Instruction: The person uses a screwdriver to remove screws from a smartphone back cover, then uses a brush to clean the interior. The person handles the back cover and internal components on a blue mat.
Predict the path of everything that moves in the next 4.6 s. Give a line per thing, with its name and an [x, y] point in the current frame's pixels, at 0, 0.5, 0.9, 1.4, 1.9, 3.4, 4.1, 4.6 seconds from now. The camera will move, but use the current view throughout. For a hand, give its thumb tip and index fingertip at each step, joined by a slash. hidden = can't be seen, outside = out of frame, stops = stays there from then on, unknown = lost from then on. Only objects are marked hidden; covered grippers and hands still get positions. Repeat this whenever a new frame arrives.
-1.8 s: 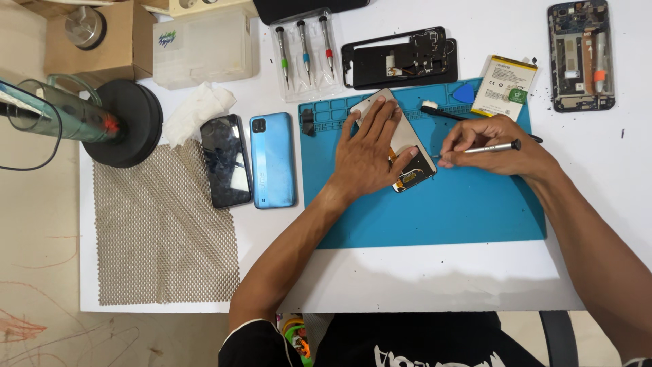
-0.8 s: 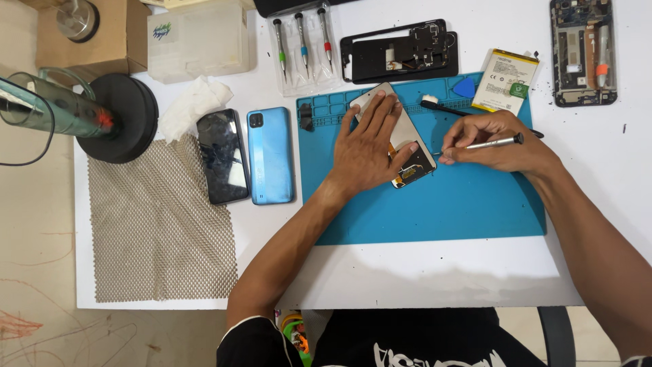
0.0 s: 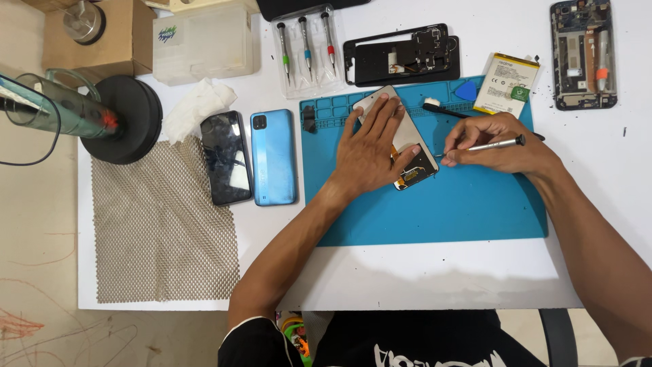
phone display panel with orange flex cable: [395, 138] [396, 138] [396, 137] [397, 138] [398, 137] [390, 141] [399, 153] [391, 152]
silver precision screwdriver with black cap: [483, 147] [485, 150] [484, 147] [485, 149] [485, 151] [471, 126] [462, 123] hidden
left hand: [416, 148]/[397, 111] [416, 149]/[398, 112] [416, 149]/[398, 112] [417, 149]/[399, 112] [417, 149]/[399, 111] [424, 143]/[403, 129] [414, 147]/[411, 137] [404, 141]/[395, 128]
right hand: [451, 159]/[470, 158] [455, 164]/[478, 160] [454, 158]/[473, 158] [455, 164]/[477, 160] [455, 165]/[475, 161] [459, 130]/[462, 119] [481, 109]/[472, 122] [458, 129]/[463, 111]

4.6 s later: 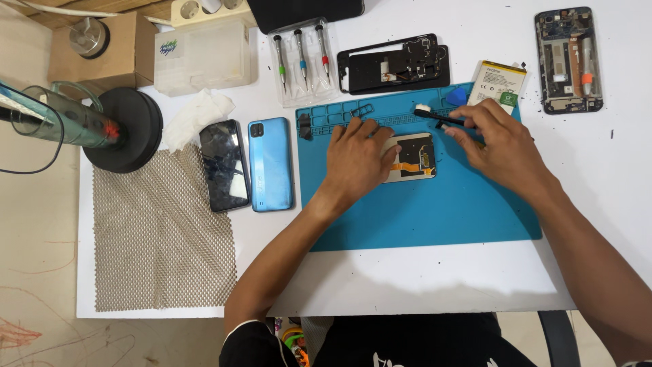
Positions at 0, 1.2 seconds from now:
left hand: [396, 148]/[388, 136] [349, 196]/[328, 142]
right hand: [448, 136]/[453, 119] [424, 177]/[430, 139]

